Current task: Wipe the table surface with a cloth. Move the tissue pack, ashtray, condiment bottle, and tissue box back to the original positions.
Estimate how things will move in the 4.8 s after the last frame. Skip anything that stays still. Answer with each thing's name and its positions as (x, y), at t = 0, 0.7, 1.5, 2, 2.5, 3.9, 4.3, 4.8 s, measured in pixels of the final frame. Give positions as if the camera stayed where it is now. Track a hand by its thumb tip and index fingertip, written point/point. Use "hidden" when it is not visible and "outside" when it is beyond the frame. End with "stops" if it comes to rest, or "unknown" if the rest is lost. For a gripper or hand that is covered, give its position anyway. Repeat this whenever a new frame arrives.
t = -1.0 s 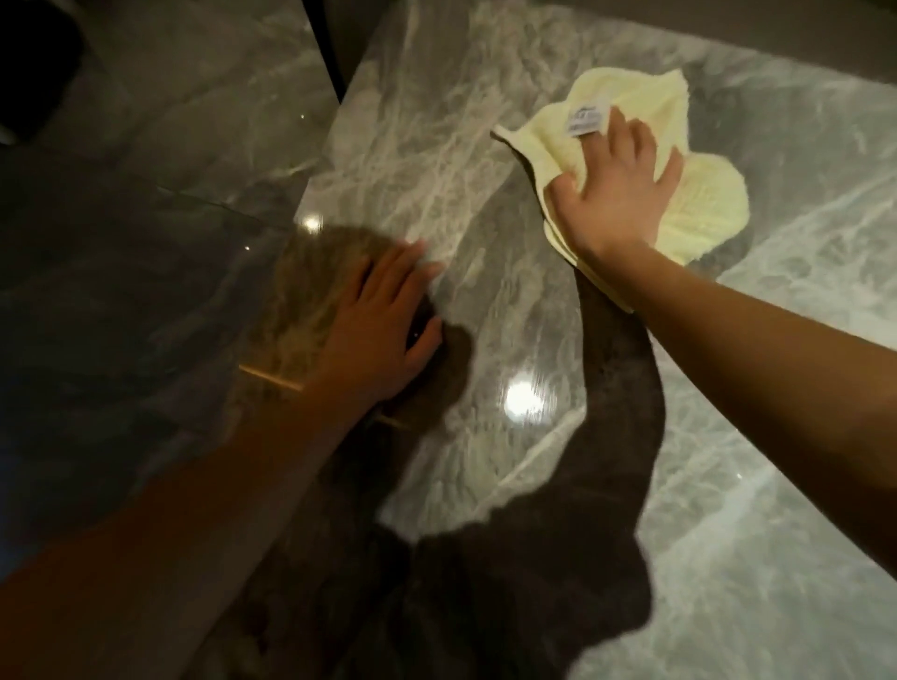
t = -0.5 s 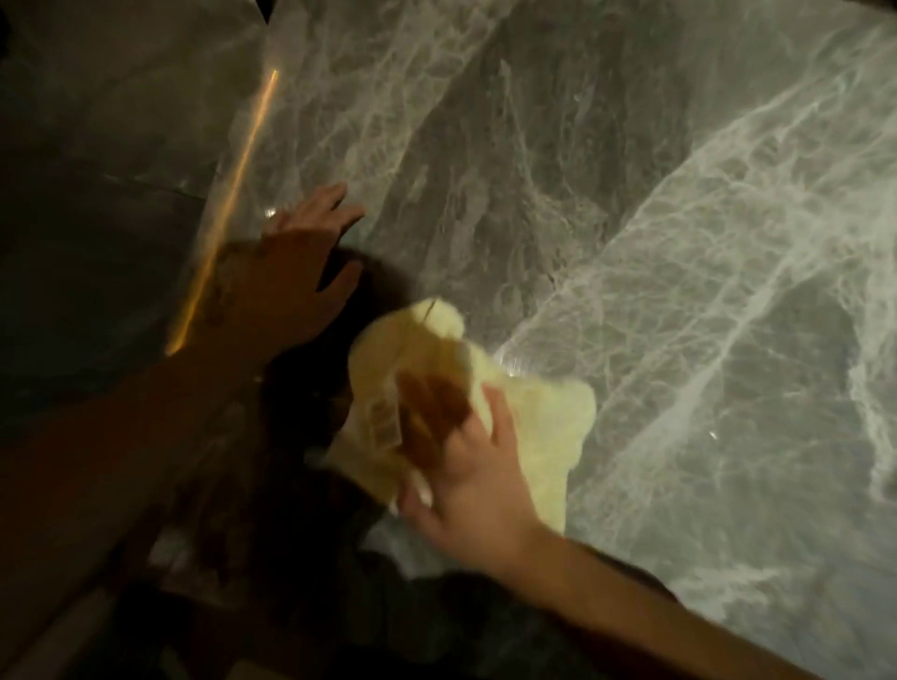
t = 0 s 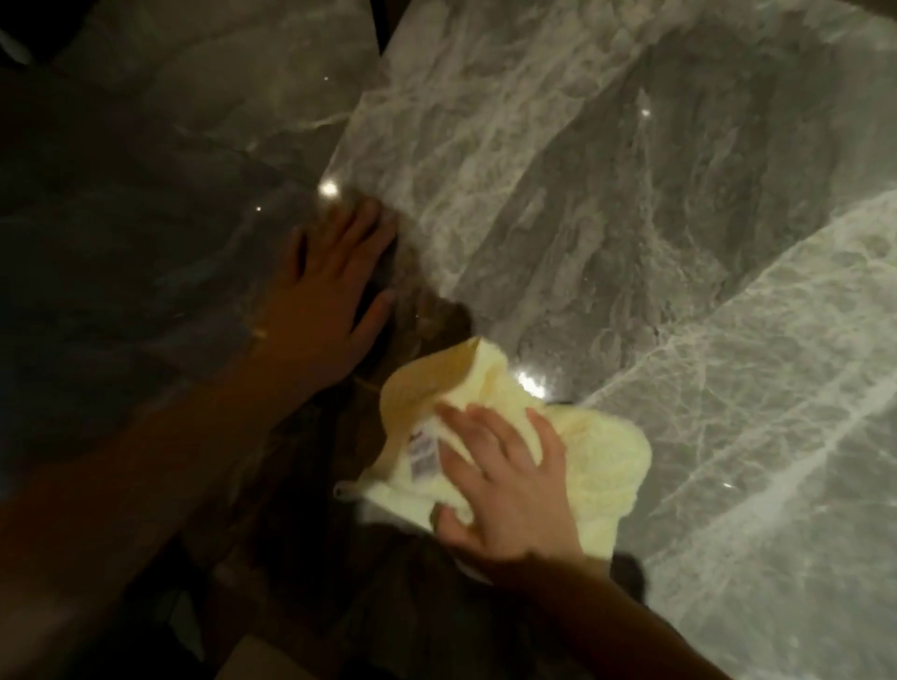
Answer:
pale yellow cloth: (502, 456) outside (375, 525) (447, 187) (528, 460) outside outside outside
left hand: (390, 289)/(389, 222) (384, 295)/(387, 234) (255, 472)/(247, 411) (256, 473)/(247, 408) (385, 359)/(380, 305) (769, 482)/(764, 399) outside outside
right hand: (441, 506)/(437, 446) (471, 14)/outside (333, 574)/(299, 533) (407, 179)/(414, 125) (479, 491)/(467, 429) outside/(732, 630) outside outside

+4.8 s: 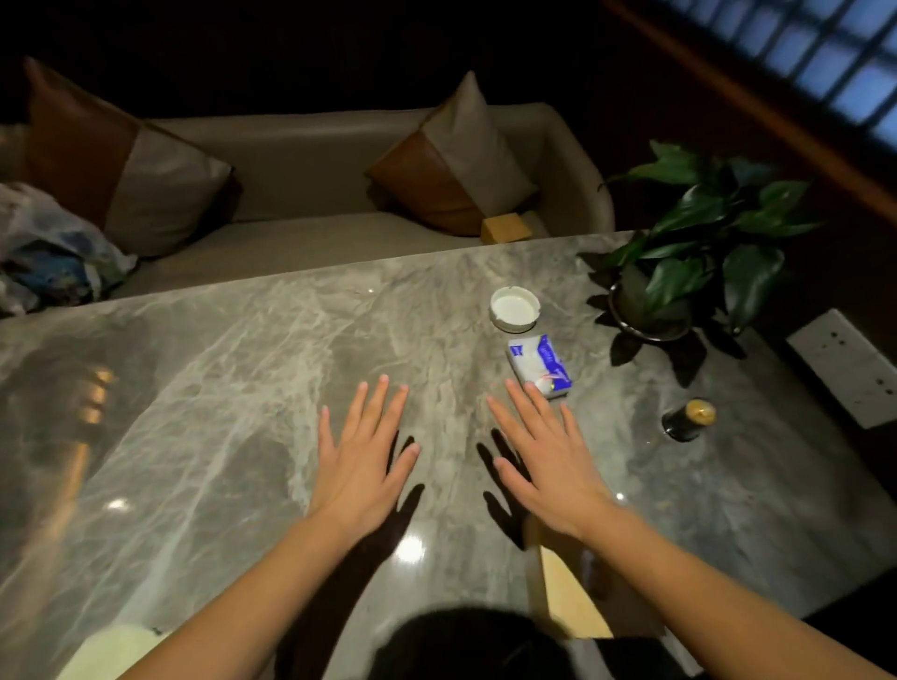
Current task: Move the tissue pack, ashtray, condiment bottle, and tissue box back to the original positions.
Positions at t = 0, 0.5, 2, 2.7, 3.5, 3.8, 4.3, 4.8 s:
white and blue tissue pack: (538, 366) (538, 366) (557, 358) stops
white round ashtray: (514, 308) (514, 308) (514, 308) (542, 298) stops
gold-capped condiment bottle: (688, 419) (688, 419) (688, 419) (688, 419) (694, 415) (704, 398) stops
left hand: (414, 440)/(399, 378) (510, 414)/(486, 375) (504, 303)/(498, 311) (536, 290)/(534, 287) (697, 412)/(706, 429) (709, 397)/(711, 408) (695, 391)/(673, 380) (580, 498)/(548, 493)
right hand: (500, 454)/(493, 394) (562, 410)/(566, 365) (559, 318)/(559, 292) (567, 312)/(573, 292) (712, 415)/(712, 400) (717, 403)/(716, 389) (752, 396)/(747, 387) (642, 519)/(633, 527)

